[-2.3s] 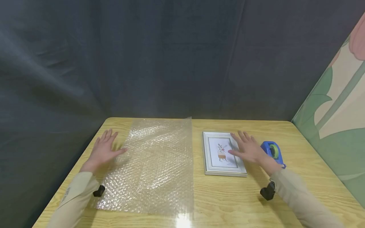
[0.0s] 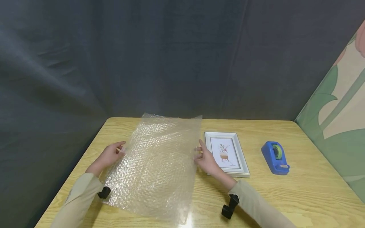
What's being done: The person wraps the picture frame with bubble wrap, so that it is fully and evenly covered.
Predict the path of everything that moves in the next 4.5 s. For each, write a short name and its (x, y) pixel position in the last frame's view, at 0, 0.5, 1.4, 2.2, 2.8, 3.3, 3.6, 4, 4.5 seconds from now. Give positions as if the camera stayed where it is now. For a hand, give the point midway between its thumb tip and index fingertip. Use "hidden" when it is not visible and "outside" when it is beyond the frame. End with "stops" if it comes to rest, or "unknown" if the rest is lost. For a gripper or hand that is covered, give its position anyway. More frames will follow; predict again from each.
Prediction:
clear bubble wrap sheet: (158, 160) (164, 162) (161, 163) (164, 163) (168, 161) stops
white picture frame: (225, 153) (225, 153) (225, 153) (225, 153) (225, 153) (225, 153) (225, 153) (225, 153) (230, 141)
left hand: (129, 147) (137, 141) (113, 165) (114, 164) (113, 166) (113, 161) (156, 142) (202, 139) (223, 149)
right hand: (201, 150) (206, 158) (212, 144) (213, 140) (212, 139) (217, 135) (229, 132) (242, 130) (244, 136)

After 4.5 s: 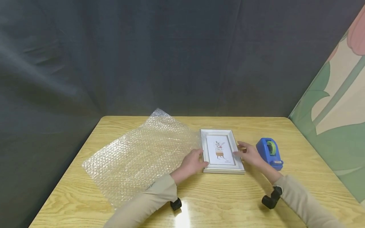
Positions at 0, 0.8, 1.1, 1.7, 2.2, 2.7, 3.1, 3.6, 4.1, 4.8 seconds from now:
white picture frame: (221, 150) (226, 159) (227, 162) (228, 164) (232, 164) (222, 150) (196, 142) (172, 141) (160, 145) (153, 147)
left hand: (210, 158) (216, 170) (217, 166) (216, 166) (219, 167) (208, 153) (183, 144) (158, 145) (146, 148) (139, 148)
right hand: (240, 147) (247, 159) (249, 162) (250, 165) (255, 164) (245, 153) (219, 145) (196, 143) (184, 147) (175, 150)

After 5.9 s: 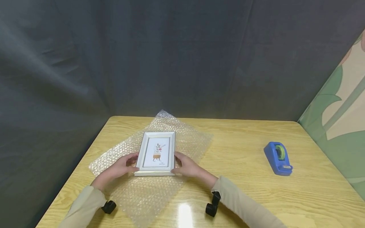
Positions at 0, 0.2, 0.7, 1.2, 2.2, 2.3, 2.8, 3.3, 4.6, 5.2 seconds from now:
clear bubble wrap sheet: (152, 182) (152, 182) (152, 182) (152, 182) (152, 182) (151, 182) (145, 179) (144, 166) (157, 161) (159, 161)
left hand: (143, 160) (143, 162) (142, 162) (143, 162) (146, 155) (146, 155) (146, 156) (146, 156) (148, 147) (152, 151)
right hand: (175, 161) (175, 162) (175, 162) (176, 161) (163, 203) (160, 205) (153, 187) (158, 164) (168, 150) (170, 150)

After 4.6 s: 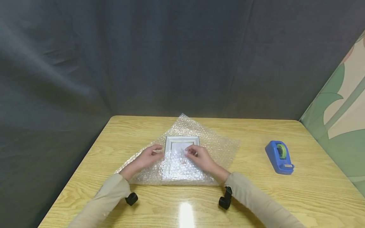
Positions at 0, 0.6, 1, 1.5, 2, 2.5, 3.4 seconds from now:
left hand: (168, 150) (172, 155) (171, 156) (172, 156) (178, 160) stops
right hand: (189, 154) (190, 155) (190, 154) (189, 167) (195, 170) (204, 139) (205, 126)

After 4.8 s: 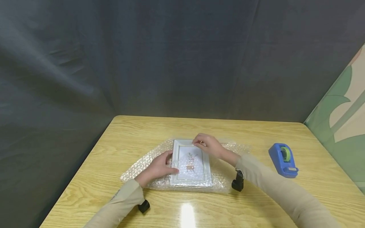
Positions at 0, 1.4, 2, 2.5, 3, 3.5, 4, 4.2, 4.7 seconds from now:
left hand: (180, 160) (180, 160) (193, 163) stops
right hand: (197, 144) (197, 164) (197, 163) (200, 158) (237, 142) (250, 148) (253, 146) (251, 148) (243, 149)

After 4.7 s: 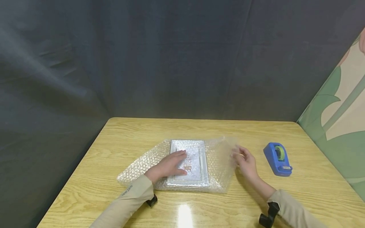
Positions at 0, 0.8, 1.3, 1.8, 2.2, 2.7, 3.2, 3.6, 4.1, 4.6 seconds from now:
left hand: (191, 164) (191, 163) (192, 163) (189, 163) (183, 162) (186, 164) (186, 165) (186, 165) (186, 164) (187, 162)
right hand: (239, 149) (204, 144) (195, 151) (191, 155) (190, 158) (190, 159) (210, 155) (205, 157) (195, 158) (195, 156)

